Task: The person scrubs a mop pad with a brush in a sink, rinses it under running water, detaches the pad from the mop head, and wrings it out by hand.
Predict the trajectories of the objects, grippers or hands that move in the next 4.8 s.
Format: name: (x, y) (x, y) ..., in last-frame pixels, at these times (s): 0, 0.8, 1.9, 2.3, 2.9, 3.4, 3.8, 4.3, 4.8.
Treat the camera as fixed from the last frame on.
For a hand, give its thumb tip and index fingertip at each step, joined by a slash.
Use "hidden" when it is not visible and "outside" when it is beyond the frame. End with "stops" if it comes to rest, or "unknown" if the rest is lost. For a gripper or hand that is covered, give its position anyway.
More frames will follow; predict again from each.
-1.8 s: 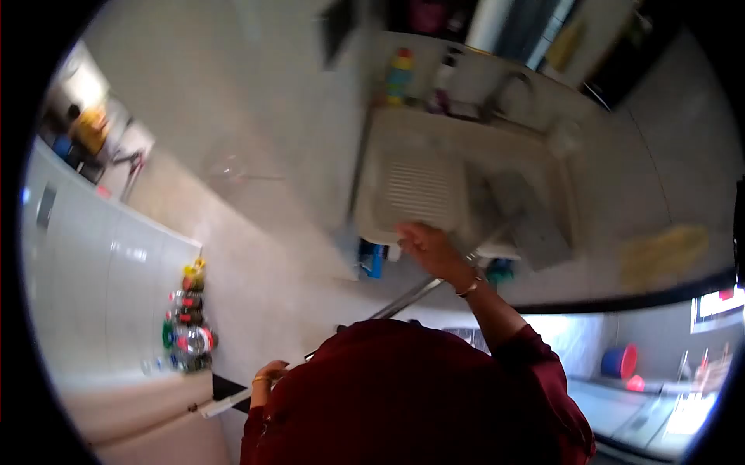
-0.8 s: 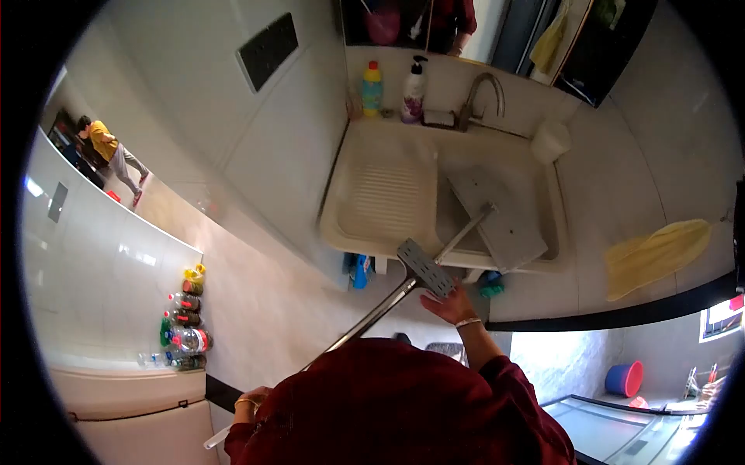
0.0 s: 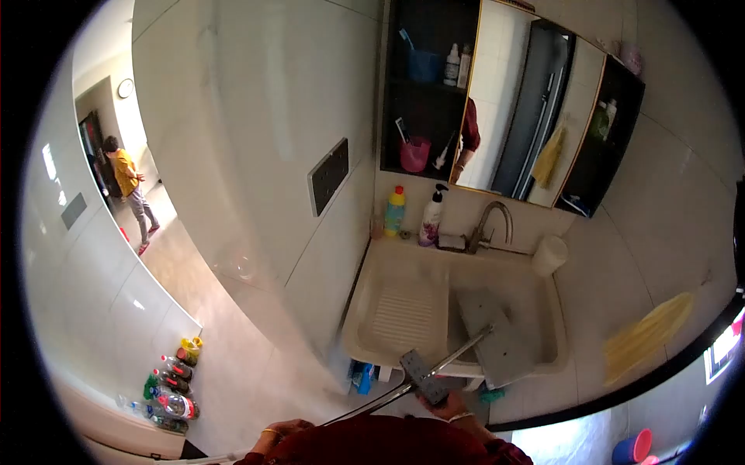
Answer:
flat mop with metal handle: (424, 377) (419, 373) (436, 364) (433, 368) (431, 359) (403, 366) (400, 360) (414, 334) (410, 331)
grey mop pad: (494, 336) (487, 327) (514, 312) (504, 318) (479, 315) (462, 323) (461, 312) (469, 296) (469, 292)
left hand: (314, 416)/(314, 416) (366, 420)/(358, 416) (379, 413)/(362, 413) (374, 414)/(360, 412) (378, 412)/(370, 405) (353, 416)/(345, 407) (351, 415)/(342, 405) (355, 380)/(355, 371) (353, 376)/(352, 368)
right hand: (435, 387)/(426, 384) (528, 384)/(515, 383) (524, 322)/(532, 313) (473, 319)/(473, 317) (490, 313)/(490, 308) (474, 324)/(467, 325) (466, 319)/(461, 327) (473, 310)/(466, 312) (495, 339)/(489, 342)

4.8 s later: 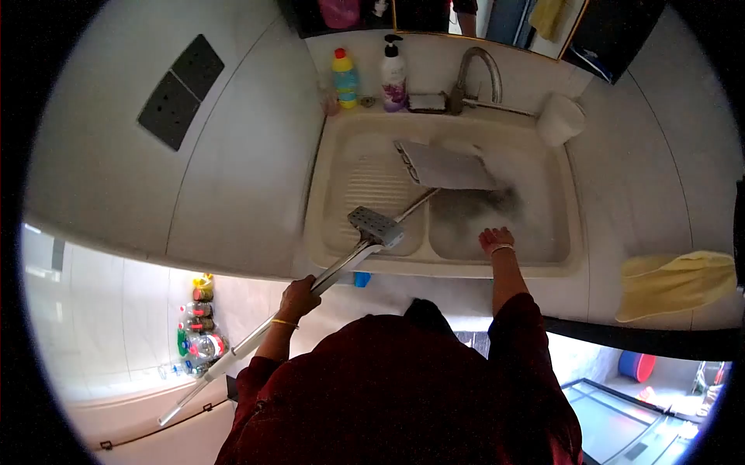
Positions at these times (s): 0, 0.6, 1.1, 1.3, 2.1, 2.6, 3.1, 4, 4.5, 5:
flat mop with metal handle: (376, 227) (366, 245) (364, 250) (366, 251) (363, 246) (373, 240) (387, 228) (391, 226) (393, 229) (386, 221)
grey mop pad: (448, 167) (437, 179) (424, 180) (428, 181) (442, 177) (451, 177) (463, 167) (473, 160) (467, 163) (464, 150)
brown scrub brush: (427, 102) (427, 102) (432, 102) (427, 100) (526, 200) (493, 169) (504, 160) (462, 144) (470, 152) (486, 163)
left hand: (314, 296)/(313, 285) (313, 303)/(311, 296) (323, 306)/(315, 297) (323, 306)/(314, 296) (324, 308)/(314, 296) (330, 300)/(320, 286) (335, 297)/(327, 275) stops
right hand: (493, 224)/(487, 227) (445, 123)/(444, 111) (413, 103)/(411, 94) (416, 106)/(409, 92) (519, 207)/(533, 198) (487, 175)/(491, 157) (493, 163)/(499, 149) (446, 149)/(448, 134) (467, 153)/(468, 142) (482, 162)/(484, 152)

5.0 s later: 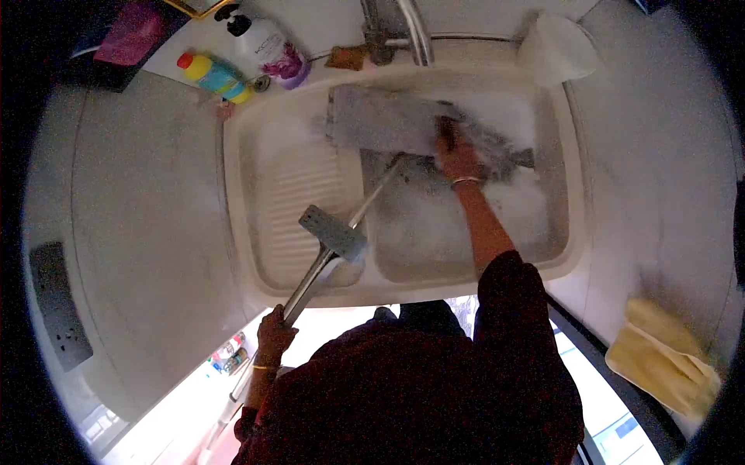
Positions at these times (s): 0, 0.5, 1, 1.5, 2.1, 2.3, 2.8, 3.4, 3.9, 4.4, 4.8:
flat mop with metal handle: (333, 234) (327, 229) (332, 220) (341, 227) (332, 249) (336, 255) (343, 264) (340, 271) (335, 267) (325, 274) (319, 284)
grey mop pad: (413, 126) (395, 116) (408, 113) (423, 118) (418, 138) (418, 145) (412, 139) (412, 147) (403, 140) (396, 140) (388, 145)
brown scrub brush: (447, 135) (437, 140) (439, 132) (466, 130) (472, 114) (432, 120) (439, 115) (441, 127) (445, 137) (436, 119) (459, 117)
left hand: (298, 331)/(283, 309) (294, 332)/(272, 307) (327, 162)/(313, 151) (367, 133)/(351, 133) (360, 158)/(346, 153) (365, 160)/(349, 155) (357, 165)/(342, 157) (353, 173)/(339, 167) (339, 165)/(325, 157) (324, 174)/(311, 164) (307, 189)/(291, 177)
right hand: (440, 139)/(442, 123) (427, 148)/(443, 126) (428, 138)/(442, 113) (461, 136)/(473, 115) (461, 118)/(470, 101) (436, 125)/(442, 107) (429, 124)/(441, 104) (436, 133)/(447, 110) (435, 154)/(441, 130) (420, 129)/(432, 103) (442, 117)/(452, 100)

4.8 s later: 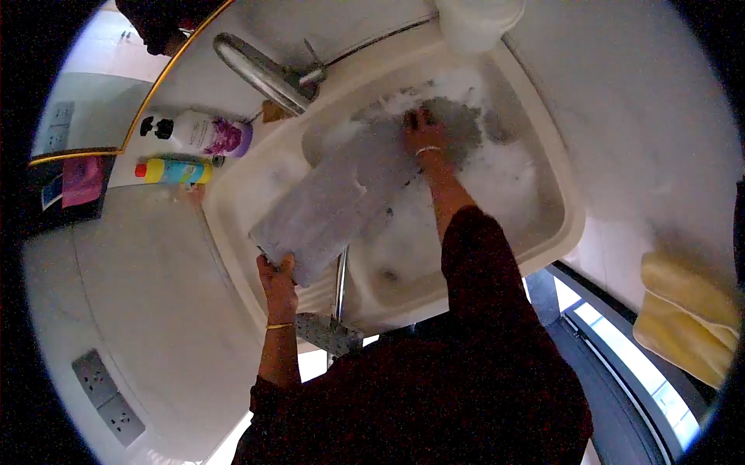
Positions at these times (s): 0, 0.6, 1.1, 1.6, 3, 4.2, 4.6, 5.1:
flat mop with metal handle: (329, 334) (330, 329) (322, 301) (336, 289) stops
grey mop pad: (343, 198) (349, 191) (352, 178) (372, 165) (377, 167) (371, 161) (371, 159) (377, 163)
brown scrub brush: (418, 126) (344, 153) (418, 132) (445, 130) (434, 140) (448, 109) (327, 176) (407, 149)
left hand: (290, 257)/(275, 249) (299, 251)/(283, 242) (309, 214)/(297, 207) (327, 200)/(317, 194) (327, 198)/(326, 190) (315, 193)/(321, 193) (291, 191)/(320, 177) (331, 182)/(331, 173)
right hand: (400, 132)/(404, 110) (338, 173)/(337, 142) (406, 140)/(420, 115) (432, 140)/(438, 113) (424, 153)/(430, 126) (431, 114)/(437, 94) (325, 192)/(324, 166) (394, 156)/(401, 134)

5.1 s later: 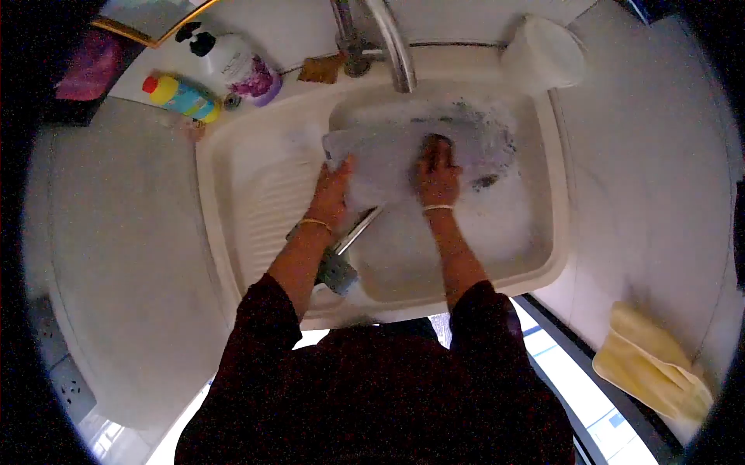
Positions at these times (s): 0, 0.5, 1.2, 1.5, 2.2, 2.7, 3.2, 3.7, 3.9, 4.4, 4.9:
flat mop with metal handle: (334, 271) (333, 270) (339, 292) (333, 295) (345, 286) (343, 287) (338, 293) (338, 288) stops
grey mop pad: (412, 158) (406, 151) (397, 169) (392, 167) (411, 158) (402, 169) (430, 187) (421, 180) (419, 180) (422, 180) (429, 181)
brown scrub brush: (436, 153) (491, 130) (440, 145) (469, 150) (287, 154) (268, 156) stops
metal faucet lever: (377, 51) (377, 51) (377, 51) (377, 51) (377, 51) (392, 37) (403, 48) (392, 69) stops
left hand: (358, 162)/(355, 154) (350, 168)/(342, 161) (343, 188)/(337, 177) (332, 191)/(330, 179) (324, 191)/(329, 178) (334, 179)/(333, 172) (363, 172)/(359, 167) (344, 164)/(361, 161) (347, 166)/(362, 162) (376, 197)/(365, 165) (340, 173)/(362, 167)
right hand: (423, 157)/(436, 138) (475, 126)/(491, 108) (433, 150)/(440, 128) (454, 160)/(467, 135) (278, 180)/(287, 146) (391, 43)/(397, 21) (429, 52)/(428, 37) (443, 151)/(427, 139) (429, 145)/(410, 137) (426, 142)/(412, 142) (390, 185)/(393, 161)

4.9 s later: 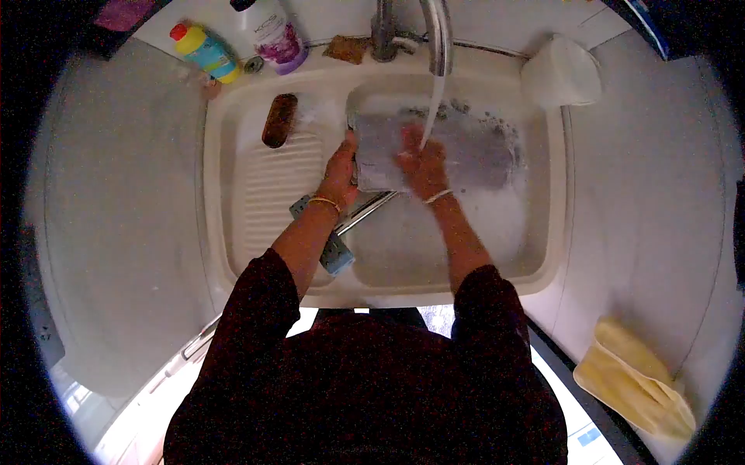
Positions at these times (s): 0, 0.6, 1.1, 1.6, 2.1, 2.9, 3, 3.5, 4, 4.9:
flat mop with metal handle: (332, 250) (333, 244) (328, 237) (331, 240) (332, 236) (333, 233) (336, 235) (283, 266) (270, 269) (282, 268)
grey mop pad: (435, 155) (424, 156) (428, 148) (448, 140) (451, 129) (438, 136) (441, 132) (374, 160) (361, 159) (392, 141)
left hand: (349, 134)/(371, 134) (343, 135)/(367, 138) (340, 130)/(366, 138) (352, 127)/(368, 129) (362, 114)/(378, 113) (392, 143)/(382, 124) (397, 144)/(386, 120) (308, 208)/(300, 177) (288, 209)/(281, 183) (300, 185)/(301, 167)
right hand: (397, 155)/(402, 133) (432, 150)/(437, 133) (380, 188)/(370, 160) (414, 150)/(417, 138) (447, 133)/(444, 128) (443, 141)/(448, 123) (444, 132)/(454, 117) (400, 143)/(413, 124) (427, 130)/(438, 116) (294, 168)/(298, 142)

